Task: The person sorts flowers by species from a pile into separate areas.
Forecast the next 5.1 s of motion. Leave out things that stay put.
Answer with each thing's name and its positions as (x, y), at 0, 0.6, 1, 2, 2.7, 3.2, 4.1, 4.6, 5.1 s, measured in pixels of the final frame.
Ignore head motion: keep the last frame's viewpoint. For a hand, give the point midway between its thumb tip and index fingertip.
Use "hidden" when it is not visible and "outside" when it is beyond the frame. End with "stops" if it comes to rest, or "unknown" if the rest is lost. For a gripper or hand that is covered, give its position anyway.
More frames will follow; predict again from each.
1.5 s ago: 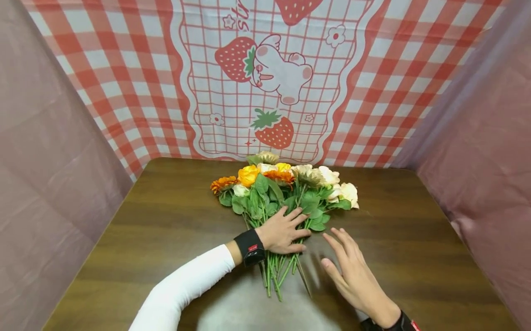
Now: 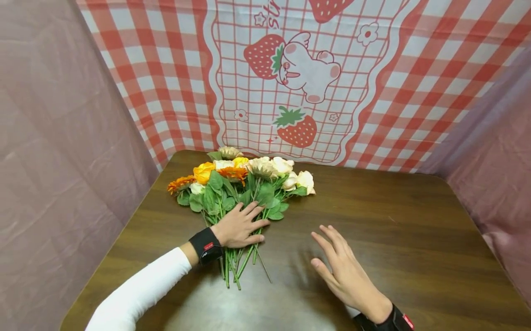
bunch of mixed flowers: (236, 197) (216, 196) (205, 194) stops
cream gerbera daisy: (252, 200) (231, 199) (221, 196) (220, 198) (225, 195) (232, 183) (313, 213) (352, 203) (442, 202)
peach rose with broad leaves: (276, 201) (257, 200) (246, 198) stops
orange gerbera daisy: (236, 206) (214, 204) (203, 204) (211, 204) stops
left hand: (272, 228) (248, 226) (238, 224) (221, 210) (224, 211) (237, 199) (304, 237) (298, 231) (281, 216)
right hand: (317, 246) (316, 247) (315, 248) (311, 240) (312, 231) (311, 233) (304, 246) (334, 230) (423, 224)

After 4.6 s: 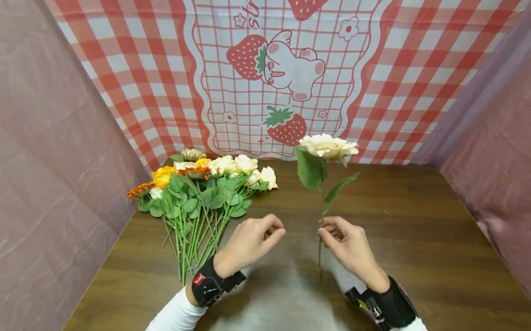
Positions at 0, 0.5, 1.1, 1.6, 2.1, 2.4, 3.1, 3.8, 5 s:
cream gerbera daisy: (323, 202) (421, 194) (427, 211) (424, 210) stops
pale peach rose: (233, 195) (233, 195) (233, 195) (233, 195) (233, 193) (233, 193) (245, 172) (291, 209) (347, 217)
left hand: (288, 231) (271, 216) (267, 214) (266, 217) (232, 211) (230, 215) (246, 201) (297, 240) (253, 209)
right hand: (325, 228) (414, 216) (432, 232) (431, 229) (412, 204) (395, 203) (354, 212) (296, 247) (354, 243)

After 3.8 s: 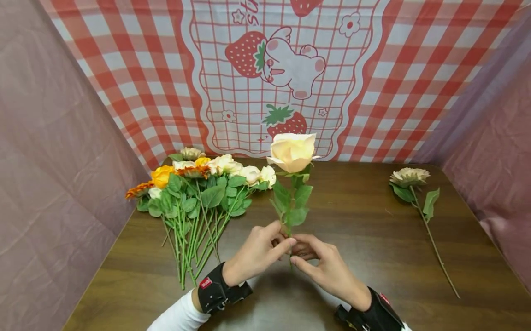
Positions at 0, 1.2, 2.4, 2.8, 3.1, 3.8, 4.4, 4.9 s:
pale peach rose: (291, 210) (349, 216) (354, 221) stops
pale peach rose: (233, 201) (233, 201) (233, 202) (233, 195) (239, 185) (271, 204) (303, 225) (339, 219)
left hand: (297, 241) (253, 209) (230, 217) (233, 210) (240, 204) unknown
right hand: (297, 248) (355, 242) (347, 231) (343, 224) (333, 226) (293, 249) (305, 250) (342, 231)

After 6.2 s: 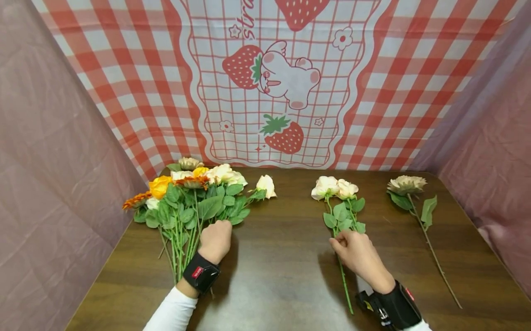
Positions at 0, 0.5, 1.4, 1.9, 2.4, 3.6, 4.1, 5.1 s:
peach rose with broad leaves: (236, 211) (239, 210) (264, 201) (318, 225) (318, 223) (343, 229) stops
left hand: (231, 233) (233, 233) (256, 220) (295, 259) (306, 266) (272, 231) (236, 222) (233, 230)
right hand: (336, 242) (329, 244) (318, 246) (306, 255) (315, 249) (356, 252) (345, 247) (335, 249)

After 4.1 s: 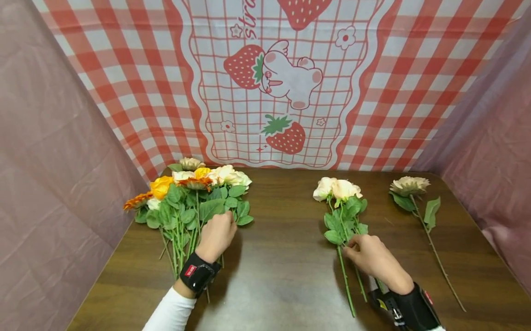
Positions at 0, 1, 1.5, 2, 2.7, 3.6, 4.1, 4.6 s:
greenish white rose: (229, 216) (234, 211) (245, 202) (275, 210) (317, 220) (327, 236) stops
right hand: (347, 249) (337, 251) (326, 252) (305, 263) (321, 255) (335, 259) (333, 263) (326, 260)

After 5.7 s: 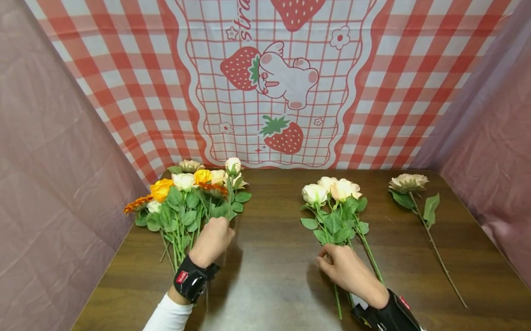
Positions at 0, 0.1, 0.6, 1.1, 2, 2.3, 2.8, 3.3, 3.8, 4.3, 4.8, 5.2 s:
pale pink rosebud: (227, 210) (232, 204) (268, 198) (303, 224) (326, 214) (336, 224) (335, 227) stops
orange gerbera daisy: (208, 227) (208, 227) (208, 227) (208, 227) (208, 227) (208, 227) (208, 227) (208, 227) (210, 226) (215, 222) (225, 211) (253, 208)
left hand: (233, 233) (235, 232) (270, 236) (302, 267) (298, 258) (296, 257) (291, 256) (263, 249) (217, 240) (218, 233) (231, 228) (260, 231)

